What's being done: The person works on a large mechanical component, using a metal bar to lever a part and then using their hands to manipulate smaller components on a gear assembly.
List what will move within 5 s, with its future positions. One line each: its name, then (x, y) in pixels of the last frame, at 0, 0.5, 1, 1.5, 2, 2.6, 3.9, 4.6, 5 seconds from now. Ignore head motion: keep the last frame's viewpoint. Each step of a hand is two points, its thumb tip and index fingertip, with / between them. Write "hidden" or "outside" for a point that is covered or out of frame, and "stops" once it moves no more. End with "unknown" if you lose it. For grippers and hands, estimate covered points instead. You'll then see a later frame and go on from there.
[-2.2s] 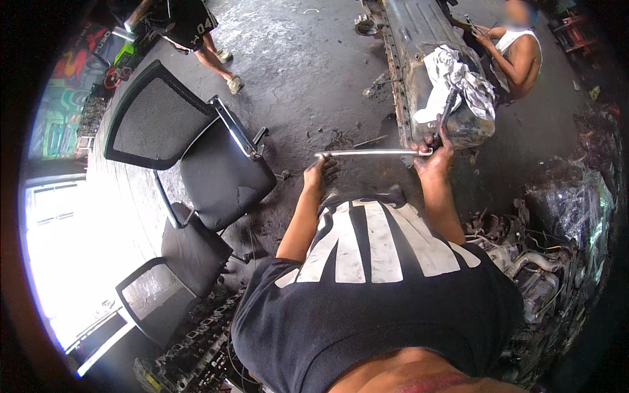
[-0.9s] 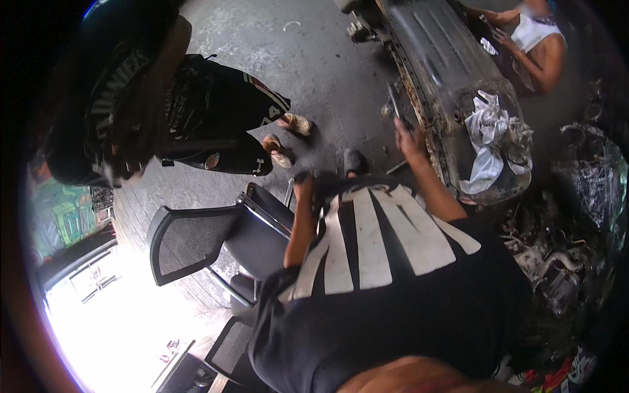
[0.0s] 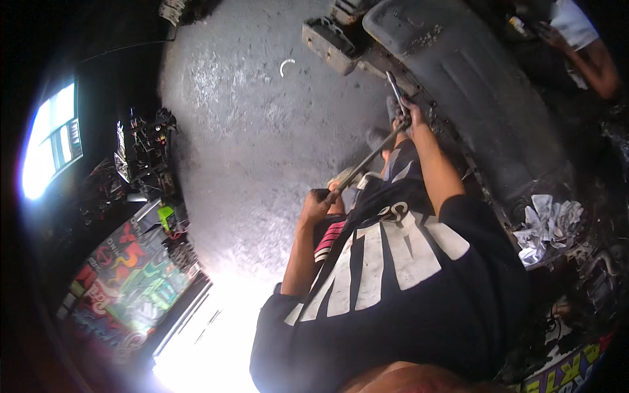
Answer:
long metal breaker bar with socket: (367, 162) (356, 126) (357, 123) (363, 121) (365, 107) (374, 86) (386, 100) (384, 95) (380, 96)
left hand: (337, 190)/(330, 201) (327, 159)/(315, 171) (325, 149)/(313, 159) (332, 149)/(320, 159) (336, 104)/(325, 115) (351, 60)/(350, 62) (364, 80)/(365, 69) (359, 94)/(352, 78) (356, 91)/(353, 78)
right hand: (404, 98)/(397, 101) (386, 76)/(385, 77) (393, 81)/(392, 83) (397, 81)/(396, 83) (407, 88)/(400, 86) (398, 85)/(396, 86) (404, 88)/(402, 88) (408, 85)/(407, 85) (402, 88)/(403, 87)

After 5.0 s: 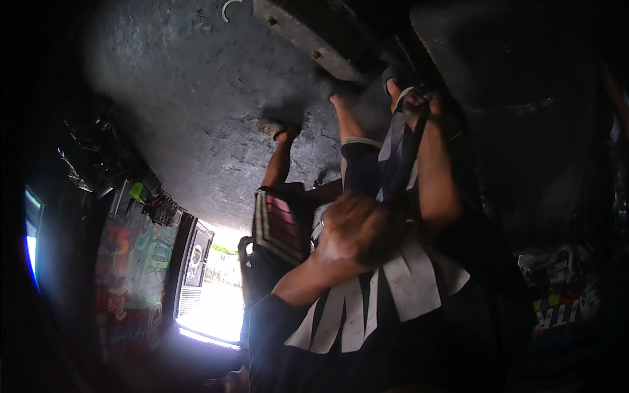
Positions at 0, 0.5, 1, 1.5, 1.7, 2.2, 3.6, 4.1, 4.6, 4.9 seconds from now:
long metal breaker bar with socket: (408, 154) (366, 147) (395, 149) (386, 139) (380, 136) (362, 122) (391, 87) (368, 110) (391, 128) (384, 123)
left hand: (391, 224)/(392, 209) (319, 186)/(320, 179) (361, 201)/(357, 187) (360, 187)/(349, 198) (355, 177)/(339, 189) (344, 162)/(310, 168) (323, 155)/(314, 171) (315, 166)/(289, 172) (323, 154)/(322, 140) (317, 157)/(318, 144)
right hand: (425, 91)/(427, 88) (416, 91)/(418, 95) (437, 80)/(429, 82) (427, 79)/(422, 81) (421, 80)/(421, 82) (418, 77)/(409, 78) (331, 170)/(330, 166) (421, 199)/(431, 197) (529, 182)/(552, 194) (526, 179)/(548, 187)

